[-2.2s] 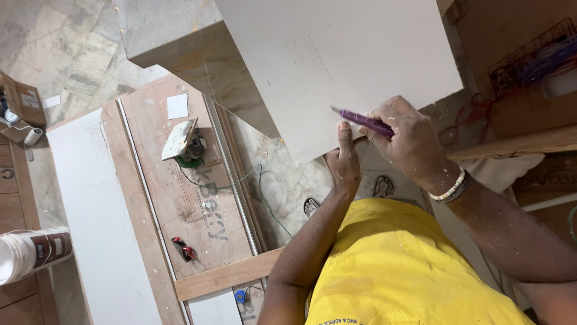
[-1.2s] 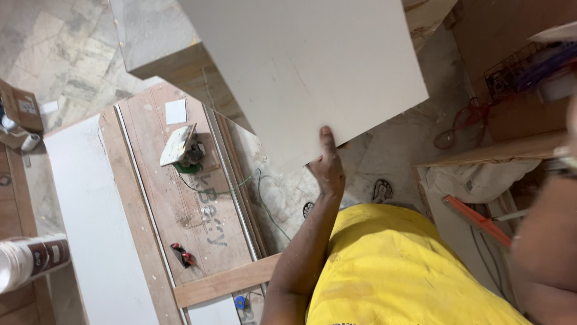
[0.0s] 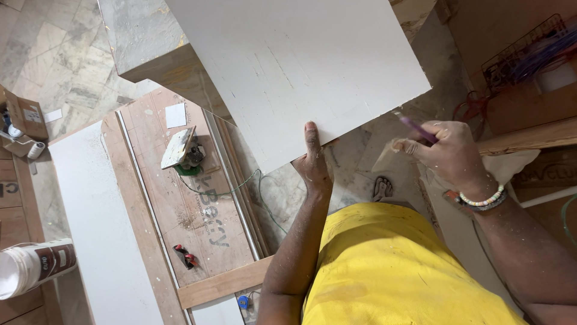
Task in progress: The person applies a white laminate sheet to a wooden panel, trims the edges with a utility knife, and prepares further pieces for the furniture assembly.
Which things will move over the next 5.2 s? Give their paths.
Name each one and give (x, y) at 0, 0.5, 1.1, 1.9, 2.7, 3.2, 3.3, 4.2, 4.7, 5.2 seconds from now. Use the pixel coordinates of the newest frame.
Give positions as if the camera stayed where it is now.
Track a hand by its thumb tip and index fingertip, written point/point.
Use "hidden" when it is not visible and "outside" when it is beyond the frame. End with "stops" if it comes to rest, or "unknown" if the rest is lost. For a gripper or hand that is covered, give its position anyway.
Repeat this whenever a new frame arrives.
white laminate sheet: (293, 52) (300, 50) (300, 51) (298, 50) (298, 50) (295, 50) (295, 49) (288, 39) (278, 34) (277, 35)
purple utility knife: (417, 129) (375, 143) (438, 113) (417, 70) (408, 94) (366, 117) (363, 113) (370, 109) (494, 53) (376, 109)
strip of peeled tape: (384, 157) (356, 154) hidden hidden hidden hidden hidden hidden hidden hidden
left hand: (310, 128)/(314, 122) (329, 121)/(339, 117) (319, 118)/(328, 119) (331, 118)/(336, 117) (331, 116)/(337, 128) (333, 118)/(336, 118) (334, 117)/(335, 112) (348, 110)/(345, 106) (343, 104)/(327, 98) (347, 104)/(342, 103)
right hand: (400, 146)/(421, 151) (364, 154)/(367, 154) (408, 117)/(409, 109) (389, 81)/(395, 85) (398, 81)/(402, 85) (362, 110)/(372, 108) (363, 112)/(374, 104) (364, 103)/(376, 96) (451, 61)/(442, 68) (368, 105)/(382, 98)

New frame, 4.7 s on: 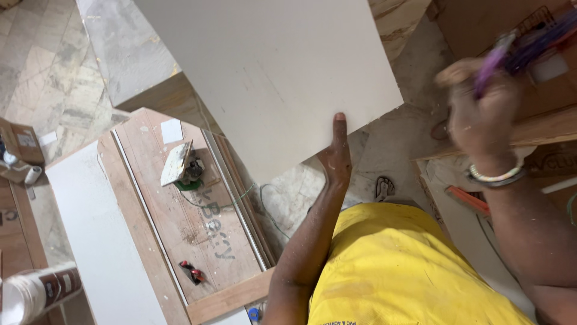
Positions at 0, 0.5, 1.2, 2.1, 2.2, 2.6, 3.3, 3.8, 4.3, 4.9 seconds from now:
white laminate sheet: (270, 56) (269, 56) (272, 54) (273, 56) (274, 57) (304, 42) (301, 34) (277, 20) (280, 18) (261, 26)
purple utility knife: (490, 66) (375, 125) (486, 60) (443, 101) (430, 98) (404, 72) (403, 49) (391, 66) (383, 67) (404, 19)
left hand: (341, 120)/(324, 114) (345, 119)/(340, 117) (355, 116)/(342, 108) (281, 157)/(263, 148) (266, 161)/(256, 152) (231, 162)/(240, 154) (156, 194)/(147, 194) (273, 176)/(268, 172) (374, 74)/outside (361, 58)/outside
right hand: (447, 75)/(438, 82) (366, 121)/(380, 113) (454, 74)/(449, 85) (419, 115)/(423, 110) (413, 109)/(412, 102) (389, 78)/(395, 69) (382, 49)/(385, 63) (377, 56)/(370, 66) (359, 65)/(360, 74) (407, 34)/(398, 13)

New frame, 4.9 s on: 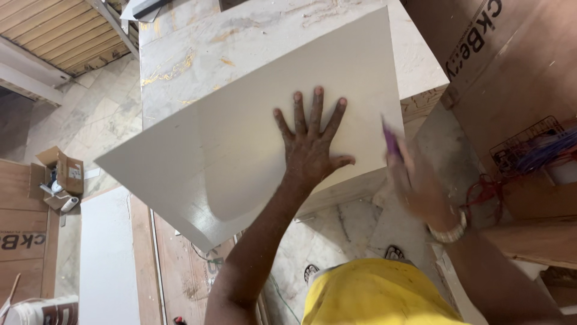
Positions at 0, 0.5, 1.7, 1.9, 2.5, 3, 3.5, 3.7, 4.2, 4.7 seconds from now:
white laminate sheet: (270, 135) (268, 131) (263, 129) (264, 130) (257, 129) (260, 129) (261, 132) (272, 136) (268, 139) (315, 180)
purple utility knife: (391, 143) (377, 54) (378, 61) (379, 69) (382, 100) (387, 132) (392, 166) (394, 180) (449, 143) (427, 157)
left hand: (356, 165)/(342, 101) (358, 164)/(343, 102) (359, 165)/(345, 103) (359, 164)/(345, 103) (358, 164)/(343, 101) (358, 164)/(343, 100) (356, 160)/(342, 100) (363, 159)/(338, 96) (364, 164)/(335, 93) (324, 132)/(289, 104)
right hand: (393, 156)/(386, 137) (383, 73)/(379, 37) (384, 83)/(380, 51) (384, 92)/(381, 60) (389, 122)/(384, 92) (395, 156)/(392, 128) (398, 189)/(395, 166) (401, 201)/(398, 179) (424, 142)/(423, 132) (404, 152)/(408, 156)

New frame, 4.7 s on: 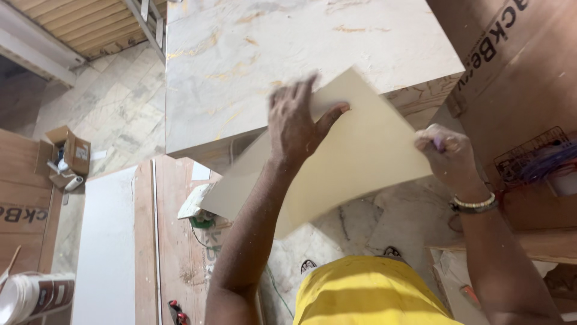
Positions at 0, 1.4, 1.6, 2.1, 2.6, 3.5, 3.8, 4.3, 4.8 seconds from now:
white laminate sheet: (329, 158) (378, 172) (381, 177) (381, 199) (377, 206) (367, 193) (365, 193) (364, 200) (362, 197)
purple utility knife: (439, 143) (402, 167) (405, 171) (416, 192) (393, 195) (404, 163) (412, 152) (397, 161) (400, 158)
left hand: (342, 110)/(310, 82) (367, 185)/(363, 175) (369, 190)/(364, 180) (373, 190)/(371, 182) (377, 180)/(370, 176) (370, 140)/(357, 154) (368, 139)/(352, 156) (375, 149)/(367, 149) (377, 144)/(369, 146)
right hand: (417, 137)/(420, 142) (372, 176)/(376, 179) (374, 182)/(378, 183) (380, 185)/(388, 180) (373, 175)/(377, 166) (387, 147)/(404, 136) (386, 131)/(392, 127) (372, 136)/(372, 129) (374, 137)/(375, 127)

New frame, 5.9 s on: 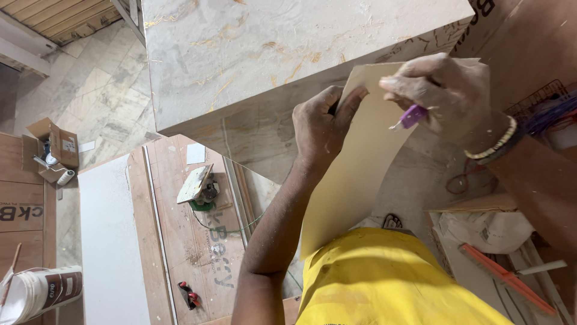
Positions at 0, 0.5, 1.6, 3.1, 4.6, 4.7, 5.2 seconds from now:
white laminate sheet: (370, 158) (380, 162) (338, 182) (297, 317) outside outside outside
purple utility knife: (412, 116) (391, 110) (358, 140) (388, 196) outside outside outside
left hand: (362, 94)/(348, 111) (375, 109)/(371, 97) (324, 155)/(323, 145) outside outside outside outside
right hand: (381, 97)/(386, 86) (375, 93)/(387, 79) (334, 146)/(336, 150) (369, 200)/(376, 205) outside outside outside

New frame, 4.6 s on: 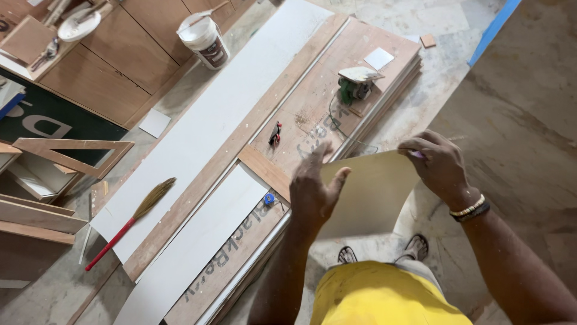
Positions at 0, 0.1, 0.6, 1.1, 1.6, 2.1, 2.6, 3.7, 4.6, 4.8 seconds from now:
white laminate sheet: (370, 194) (381, 189) (404, 184) (401, 202) (395, 216) (388, 198) (379, 205) (363, 207) (398, 173) (421, 166)
purple utility knife: (417, 155) (401, 159) (387, 181) (374, 207) (375, 201) (376, 195) (391, 197) (384, 173) (488, 141) (477, 132)
strip of peeled tape: hidden hidden hidden hidden hidden hidden (362, 168) (363, 167) (451, 142) hidden
left hand: (350, 173)/(334, 150) (368, 178)/(344, 144) (356, 190)/(355, 197) (357, 204)/(355, 215) (352, 205)/(351, 217) (359, 201)/(359, 204) (338, 194)/(338, 198) (339, 186)/(334, 195) (360, 168)/(354, 179) (377, 168)/(373, 177)
right hand: (401, 150)/(400, 145) (391, 158)/(388, 153) (366, 181)/(366, 169) (354, 199)/(359, 192) (388, 172)/(392, 174) (363, 187)/(368, 185) (399, 161)/(398, 166) (371, 166)/(374, 166) (468, 143)/(468, 141) (462, 133)/(460, 133)

